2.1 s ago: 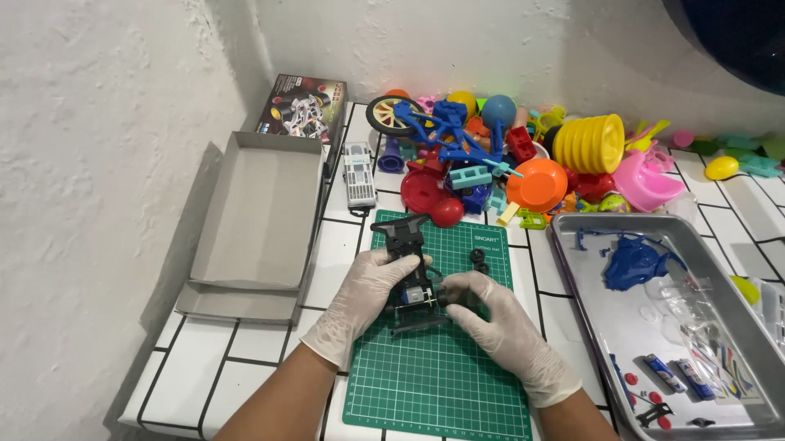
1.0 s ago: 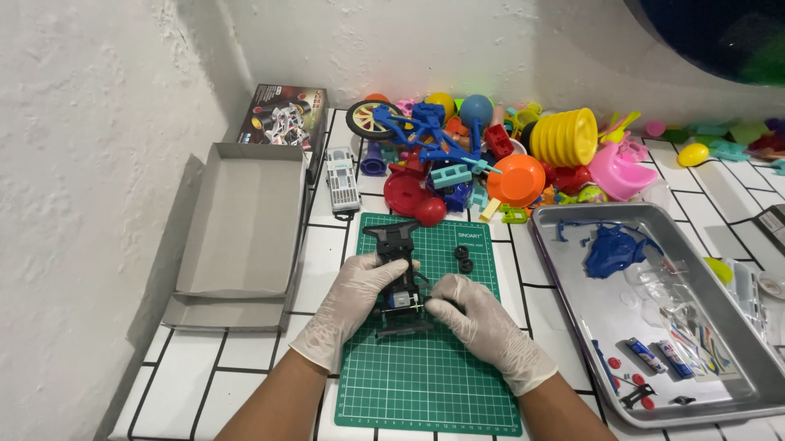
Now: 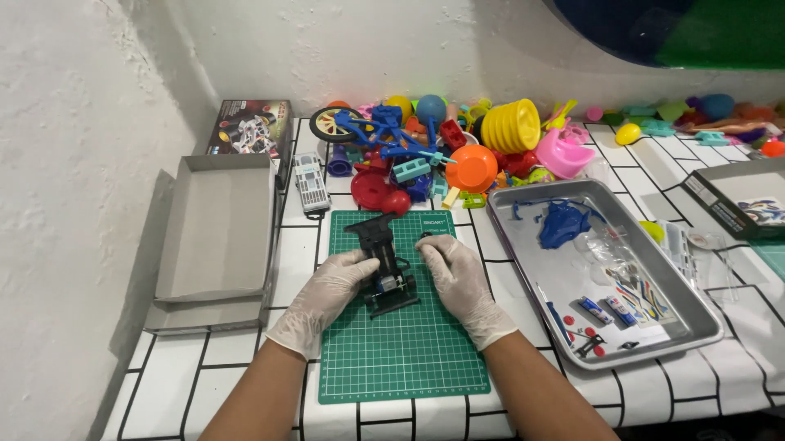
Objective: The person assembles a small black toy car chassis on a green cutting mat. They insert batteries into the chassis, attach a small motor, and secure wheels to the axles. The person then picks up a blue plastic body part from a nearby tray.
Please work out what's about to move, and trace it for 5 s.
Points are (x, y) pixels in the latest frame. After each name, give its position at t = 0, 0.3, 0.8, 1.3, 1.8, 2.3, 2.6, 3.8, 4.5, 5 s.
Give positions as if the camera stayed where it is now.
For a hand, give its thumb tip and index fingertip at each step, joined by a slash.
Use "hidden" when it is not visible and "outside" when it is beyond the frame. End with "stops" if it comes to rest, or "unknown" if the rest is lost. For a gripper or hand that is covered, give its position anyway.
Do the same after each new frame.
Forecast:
black toy car chassis: (381, 266) (381, 261) (379, 260) (386, 261) (402, 240) stops
blue and white AA battery: (595, 310) (595, 310) (590, 306) (563, 261) (412, 219) (413, 211) (403, 224) (389, 225) stops
left hand: (388, 262)/(391, 249) (385, 255)/(386, 241) (391, 246)/(386, 232) (376, 251)/(393, 243) (393, 227)/(414, 219) (396, 228)/(403, 216) (392, 230)/(407, 217) (391, 232)/(405, 222) (395, 232)/(410, 219) (405, 228)/(412, 215)
right hand: (423, 244)/(415, 240) (433, 250)/(432, 247) (588, 315)/(594, 300) (564, 273)/(567, 256) (418, 229)/(413, 199) (416, 222)/(425, 198) (410, 242)/(409, 215) (399, 247)/(399, 226) (397, 249)/(407, 228) (388, 254)/(404, 234)

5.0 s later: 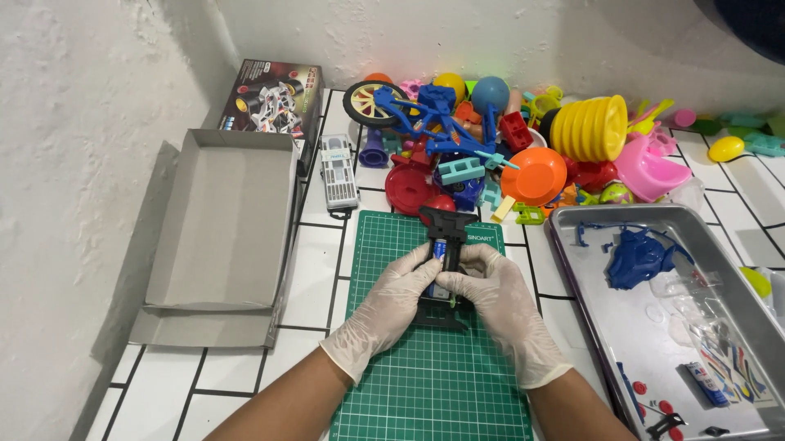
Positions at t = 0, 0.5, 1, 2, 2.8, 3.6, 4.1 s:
black toy car chassis: (443, 268) (444, 266) (442, 266) (458, 295) (457, 295) (451, 287) (451, 288)
blue and white AA battery: (439, 252) (439, 250) (434, 252) (453, 279) (451, 278) stops
blue and white AA battery: (706, 383) (706, 383) (706, 383) (713, 377) (531, 277) (499, 262) (474, 275)
left hand: (451, 255)/(459, 236) (454, 254)/(460, 233) (454, 256)/(457, 231) (460, 287)/(470, 280) (475, 287)/(470, 280) (474, 279)/(468, 269) (474, 279)/(468, 270)
right hand: (424, 281)/(445, 255) (436, 274)/(448, 252) (533, 223)/(513, 226) (702, 385)/(708, 366) (529, 276)/(537, 244) (503, 258)/(521, 240) (468, 270)/(485, 249)

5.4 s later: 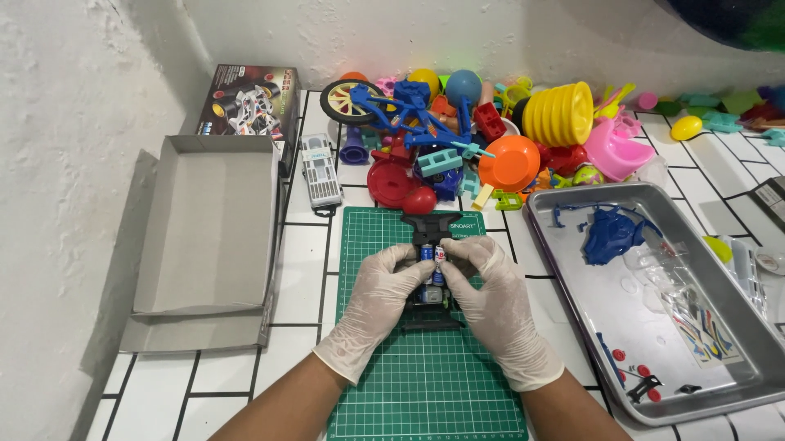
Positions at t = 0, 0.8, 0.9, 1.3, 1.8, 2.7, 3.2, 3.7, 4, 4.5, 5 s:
blue and white AA battery: (426, 257) (427, 255) (429, 256) (433, 261) (431, 262) (431, 268) (425, 264) (427, 266) (426, 265) (429, 271) (432, 273)
blue and white AA battery: (439, 265) (439, 261) (441, 263) (445, 271) (445, 272) (442, 282) (438, 274) (439, 274) (438, 275) (440, 280) (442, 283)
left hand: (449, 261)/(443, 254) (451, 261)/(445, 249) (454, 261)/(447, 250) (455, 269)/(449, 257) (460, 269)/(450, 260) (457, 282)/(450, 274) (454, 274)/(445, 267) (458, 281)/(445, 270) (455, 282)/(442, 273) (460, 289)/(447, 280) (462, 292)/(450, 283)
right hand: (442, 262)/(443, 243) (440, 262)/(463, 231) (437, 262)/(449, 235) (435, 260)/(437, 253) (431, 263)/(433, 256) (423, 265)/(426, 248) (434, 270)/(430, 242) (428, 268)/(429, 244) (428, 263)/(430, 245) (431, 259)/(433, 255) (431, 262)/(434, 259)

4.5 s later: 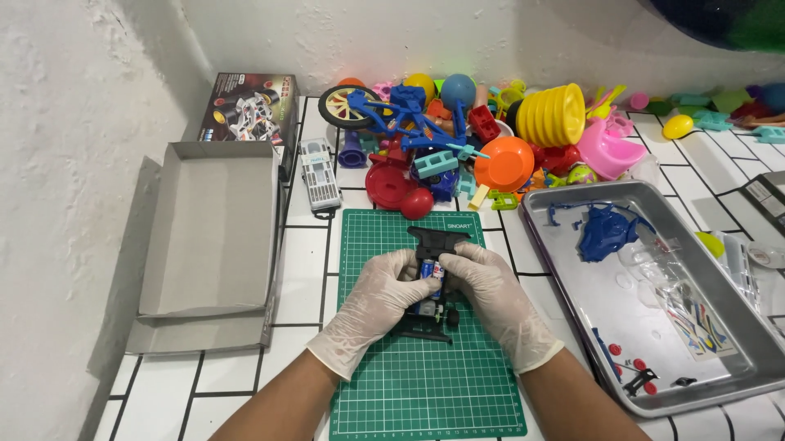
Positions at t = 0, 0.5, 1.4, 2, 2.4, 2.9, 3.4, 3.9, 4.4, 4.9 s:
black toy car chassis: (430, 284) (433, 285) (429, 281) (422, 273) (424, 275) (423, 270) (424, 270) (423, 271) (423, 269) (423, 278)
blue and white AA battery: (426, 271) (429, 272) (424, 265) (417, 259) (419, 261) (416, 258) (422, 259) (421, 258) (470, 233) (648, 272)
blue and white AA battery: (437, 279) (440, 281) (437, 273) (428, 267) (430, 271) (467, 259) (449, 274) (451, 274) (489, 278) (679, 319)
left hand: (455, 287)/(444, 279) (458, 290)/(446, 282) (452, 279)/(435, 273) (441, 262)/(433, 259) (439, 261)/(434, 259) (438, 260)/(432, 254) (421, 246)/(425, 251) (414, 241)/(421, 252) (410, 235)/(418, 250) (408, 244)/(416, 256)
right hand: (428, 259)/(429, 255) (427, 262)/(430, 259) (428, 253)/(425, 238) (423, 282)/(428, 247) (426, 271)/(434, 255) (468, 245)/(459, 231) (419, 278)/(428, 269) (417, 275)/(425, 271) (471, 243)/(474, 248) (645, 269)/(623, 260)

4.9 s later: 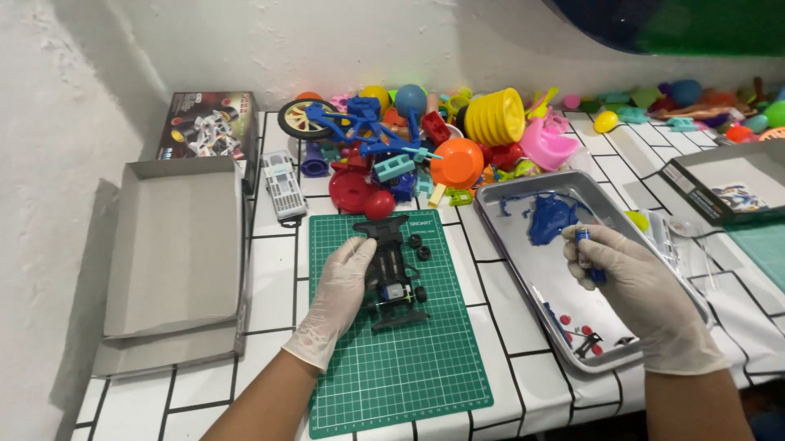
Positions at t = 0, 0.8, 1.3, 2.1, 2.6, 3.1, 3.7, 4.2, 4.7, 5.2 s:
black toy car chassis: (390, 272) (391, 277) (384, 271) (368, 259) (365, 258) (366, 261) (367, 261) (367, 262) (389, 291) (386, 290)
blue and white AA battery: (583, 245) (579, 284) (593, 291) stops
blue and white AA battery: (597, 274) hidden hidden (647, 323) stops
left hand: (374, 242)/(382, 252) (375, 244)/(383, 255) (368, 238)/(378, 247) (357, 228)/(363, 245) (354, 226)/(361, 240) (346, 231)/(349, 236) (347, 230)/(350, 236) (347, 232)/(350, 238) (380, 260)/(373, 259) (372, 260)/(359, 258)
right hand: (582, 243)/(563, 237) (575, 289)/(587, 291) (592, 299)/(589, 293) (387, 255)/(389, 239) (379, 276)/(370, 256) (402, 288)/(390, 264) (400, 271)/(406, 298) (400, 280)/(394, 282) (436, 230)/(423, 244) (434, 230)/(425, 241)

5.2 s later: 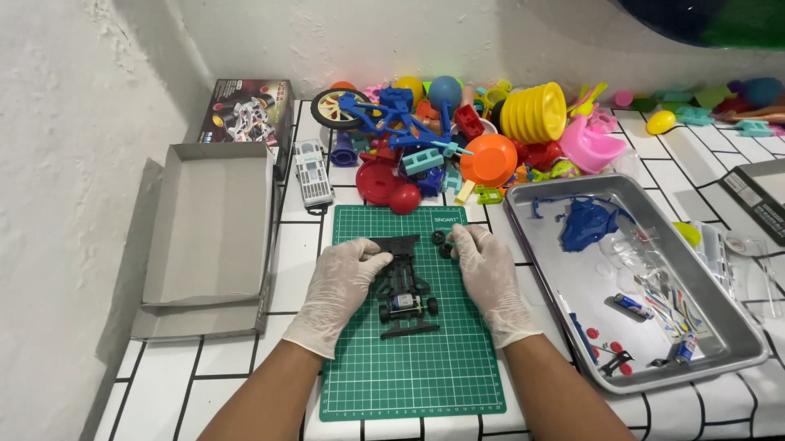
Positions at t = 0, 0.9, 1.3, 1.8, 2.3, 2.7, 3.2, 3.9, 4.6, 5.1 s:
small black toy wheel: (438, 238) (438, 238) (438, 238) (438, 238) (438, 238) (438, 238) (438, 238) (445, 231) (390, 218) (397, 216)
thin metal axle: hidden hidden hidden hidden hidden hidden (626, 309) (480, 203) (407, 227) (409, 224)
black plastic clip: (614, 363) (614, 363) (614, 363) (633, 353) (629, 343) (626, 334) (622, 321) stops
left hand: (391, 254)/(379, 251) (380, 233)/(373, 190) (383, 234)/(384, 206) (393, 233)/(383, 196) (392, 233)/(382, 200) (390, 232)/(383, 204) (390, 240)/(390, 221) (431, 253)/(450, 252) (394, 221)/(399, 201) (399, 217)/(404, 198)
right hand: (457, 228)/(447, 239) (559, 311)/(541, 302) (652, 357)/(652, 345) (638, 344)/(634, 355) (611, 358)/(610, 357) (613, 345)/(630, 351) (643, 332)/(653, 348) (482, 213)/(470, 207) (416, 229)/(408, 222) (416, 229)/(411, 224)

